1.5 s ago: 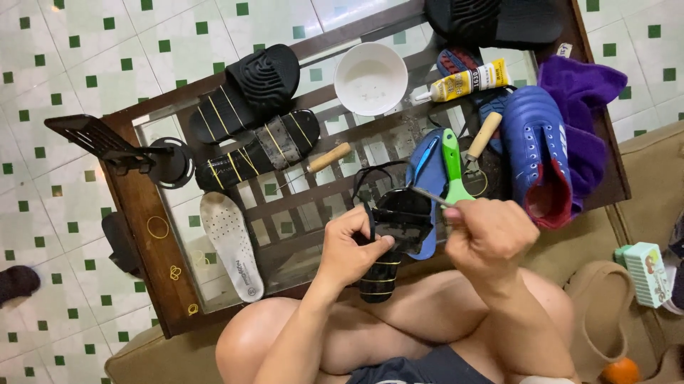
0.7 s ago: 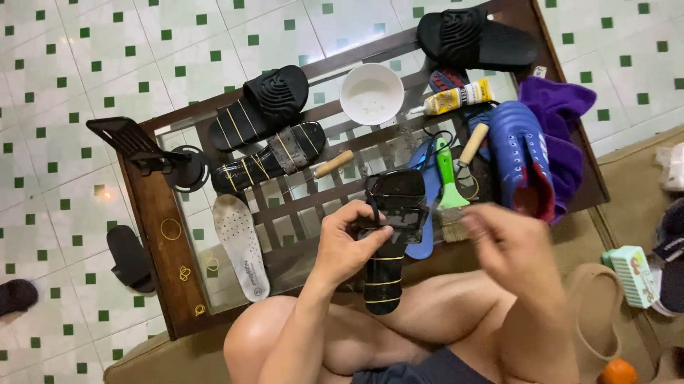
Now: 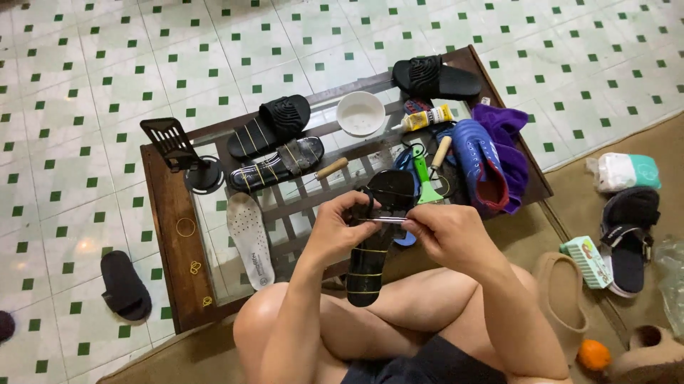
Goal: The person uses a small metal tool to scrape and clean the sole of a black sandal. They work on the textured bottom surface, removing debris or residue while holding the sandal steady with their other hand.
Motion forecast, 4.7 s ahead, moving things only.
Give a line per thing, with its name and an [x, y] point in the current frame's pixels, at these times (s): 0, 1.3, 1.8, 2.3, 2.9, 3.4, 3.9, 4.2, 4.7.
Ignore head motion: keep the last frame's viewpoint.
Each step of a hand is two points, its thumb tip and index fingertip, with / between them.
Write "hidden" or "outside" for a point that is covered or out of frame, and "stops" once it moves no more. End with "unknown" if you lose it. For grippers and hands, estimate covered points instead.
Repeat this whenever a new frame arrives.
glossy black strappy sandal wrapped with yellow rubber bands: [378, 237] [383, 244] [380, 228] [377, 219] [374, 224] [375, 221] stops
metal tweezers: [393, 220] [397, 220] [392, 204] [391, 197] [387, 197] [385, 200] [394, 196] [388, 195] [385, 194]
left hand: [376, 225]/[374, 211] [383, 240]/[381, 211] [376, 222]/[372, 196] [372, 214]/[370, 194] [369, 217]/[370, 199] [370, 216]/[361, 207] [362, 200]/[357, 202] stops
right hand: [407, 220]/[415, 227] [408, 216]/[431, 231] [408, 200]/[417, 215] [408, 194]/[416, 206] [397, 194]/[408, 202] [398, 201]/[406, 208] [408, 195]/[416, 200] [402, 196]/[412, 201] [397, 192]/[407, 198]

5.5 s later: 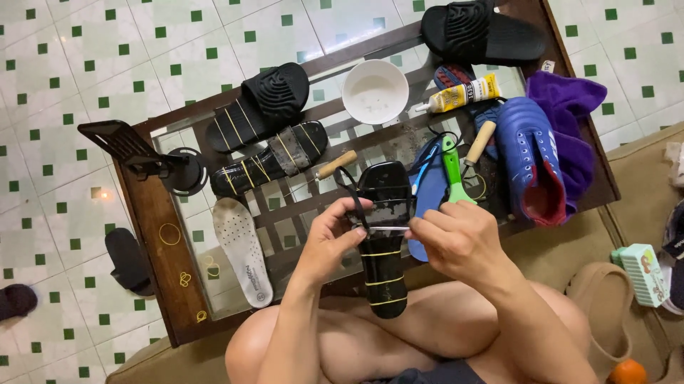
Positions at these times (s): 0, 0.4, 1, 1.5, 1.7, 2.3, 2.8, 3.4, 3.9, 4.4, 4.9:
glossy black strappy sandal wrapped with yellow rubber bands: [383, 240] [383, 240] [383, 241] [382, 241] [381, 233] [385, 228] [387, 231] [386, 232] [386, 229] [385, 230] [385, 218]
metal tweezers: [393, 228] [393, 232] [392, 234] [394, 234] [401, 229] [439, 193] [403, 225] [399, 228] [393, 223] [395, 221] [376, 251]
right hand: [409, 221]/[418, 230] [425, 219]/[419, 227] [419, 224]/[418, 224] [420, 225]/[420, 228] [404, 246]/[411, 227] [441, 208]/[440, 210] [424, 227]/[422, 230] [417, 228]/[424, 236] [410, 224]/[417, 229] [413, 226]/[416, 222] [387, 247]/[386, 242]

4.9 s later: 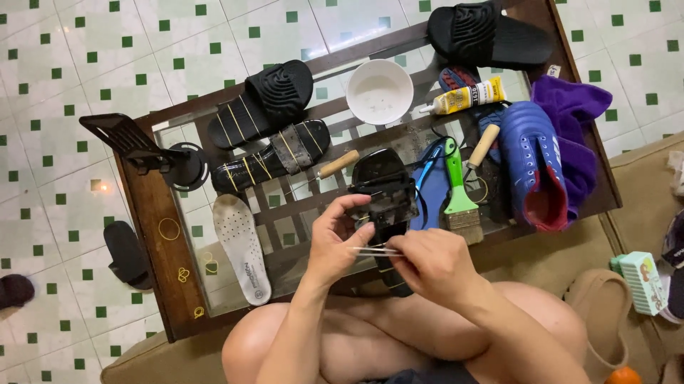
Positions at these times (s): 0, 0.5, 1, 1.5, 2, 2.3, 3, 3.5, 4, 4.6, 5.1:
glossy black strappy sandal wrapped with yellow rubber bands: [388, 219] [389, 218] [388, 217] [391, 218] [392, 218] [392, 219] [393, 217] [393, 219] [387, 227] [383, 233] [385, 240]
metal tweezers: [378, 252] [363, 271] [364, 278] [363, 280] [375, 284] [381, 279] [400, 227] [401, 223] [390, 228] [398, 228] [397, 228]
right hand: [389, 248]/[389, 243] [392, 260]/[386, 249] [391, 264]/[385, 253] [392, 263]/[384, 253] [400, 260]/[392, 250] [406, 264]/[398, 248] [419, 230]/[428, 240] [426, 218]/[426, 232] [417, 225]/[414, 226] [415, 232]/[423, 232] [414, 227]/[436, 237]

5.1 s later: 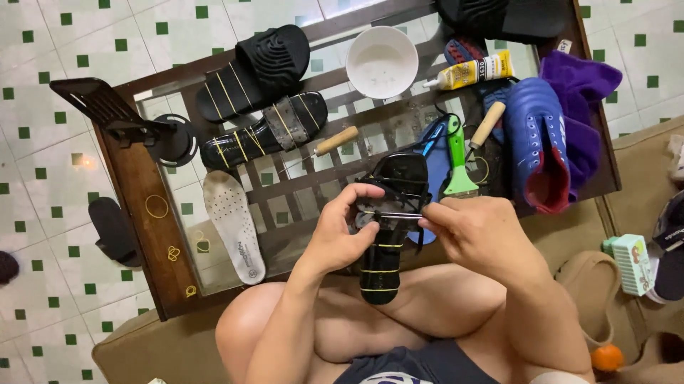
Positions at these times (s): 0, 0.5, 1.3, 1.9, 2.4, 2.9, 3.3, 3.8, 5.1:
glossy black strappy sandal wrapped with yellow rubber bands: [389, 228] [382, 228] [375, 226] [374, 226] [372, 229] [372, 232] [369, 224] [372, 227] [366, 221]
metal tweezers: [404, 217] [404, 215] [409, 213] [399, 211] [401, 214] [399, 217] [398, 208] [399, 214] [381, 205]
left hand: [375, 227]/[381, 194] [365, 228]/[372, 193] [361, 225]/[366, 189] [357, 227]/[361, 191] [357, 232]/[364, 196] [357, 235]/[368, 201] [353, 226]/[357, 192] [358, 229]/[365, 193] [351, 223]/[353, 186]
right hand: [422, 216]/[445, 227] [431, 216]/[431, 219] [429, 215]/[434, 211] [421, 209]/[423, 209] [424, 213]/[429, 222] [426, 210]/[435, 225] [416, 210]/[417, 204] [416, 216]/[417, 214] [405, 205]/[398, 191]

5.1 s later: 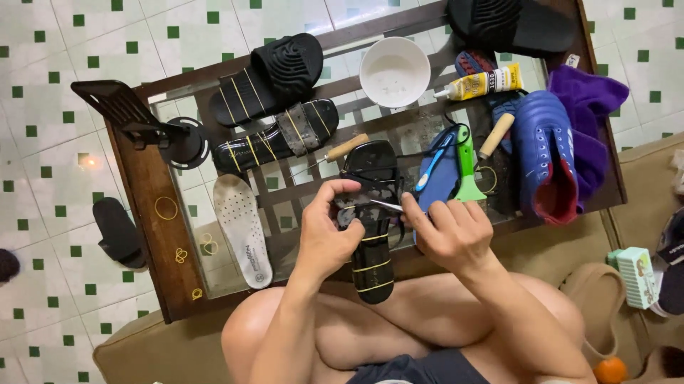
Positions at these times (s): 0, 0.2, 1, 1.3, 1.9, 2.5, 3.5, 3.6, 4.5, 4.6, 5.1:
glossy black strappy sandal wrapped with yellow rubber bands: [373, 222] [372, 222] [369, 226] [375, 223] [388, 233] [391, 238] [393, 233] [394, 234] [398, 222] stops
metal tweezers: [389, 206] [398, 207] [385, 213] [414, 216] [387, 216] [390, 227] [386, 219] [387, 219] [426, 211] [420, 222] [396, 232]
left hand: [359, 224]/[361, 188] [357, 225]/[361, 189] [356, 229]/[362, 195] [358, 227]/[365, 193] [377, 238]/[389, 201] [380, 242]/[392, 203] [379, 232]/[393, 211] [383, 232]/[395, 211] [388, 218]/[391, 213] [388, 217]/[391, 212] [392, 223]/[399, 212]
right hand: [413, 207]/[406, 194] [413, 213]/[409, 203] [412, 213]/[408, 206] [414, 225]/[412, 214] [392, 223]/[389, 215] [396, 227]/[397, 223] [397, 225]/[401, 227] [396, 225]/[402, 228] [440, 228]/[436, 224] [446, 230]/[443, 233] [407, 233]/[407, 222]

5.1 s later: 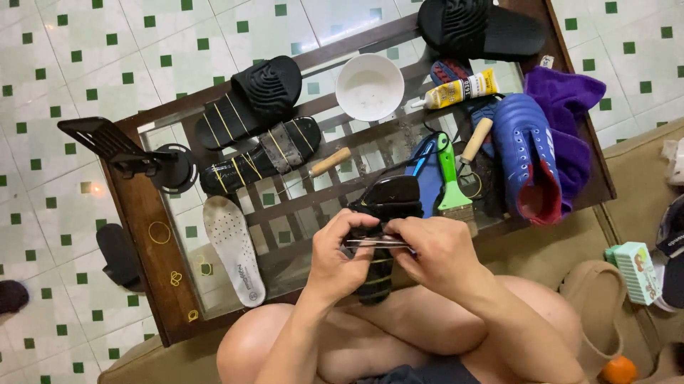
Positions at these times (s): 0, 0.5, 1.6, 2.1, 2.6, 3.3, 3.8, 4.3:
glossy black strappy sandal wrapped with yellow rubber bands: [381, 237] [379, 252] [379, 238] [379, 240] [378, 242] [381, 247] [380, 243] [383, 256]
metal tweezers: [378, 243] [389, 241] [399, 231] [391, 237] [387, 234] [402, 235] [388, 232] [392, 228]
left hand: [373, 235]/[378, 224] [370, 242]/[377, 221] [371, 225]/[373, 220] [374, 231]/[377, 224] [374, 233]/[374, 223] [376, 238]/[377, 215] [373, 235]/[371, 211] [383, 241]/[382, 215]
right hand: [389, 244]/[388, 233] [395, 249]/[394, 245] [420, 230]/[419, 226] [425, 232]/[406, 223] [428, 229]/[408, 223] [425, 245]/[426, 247] [407, 241]/[407, 244] [414, 229]/[419, 243]

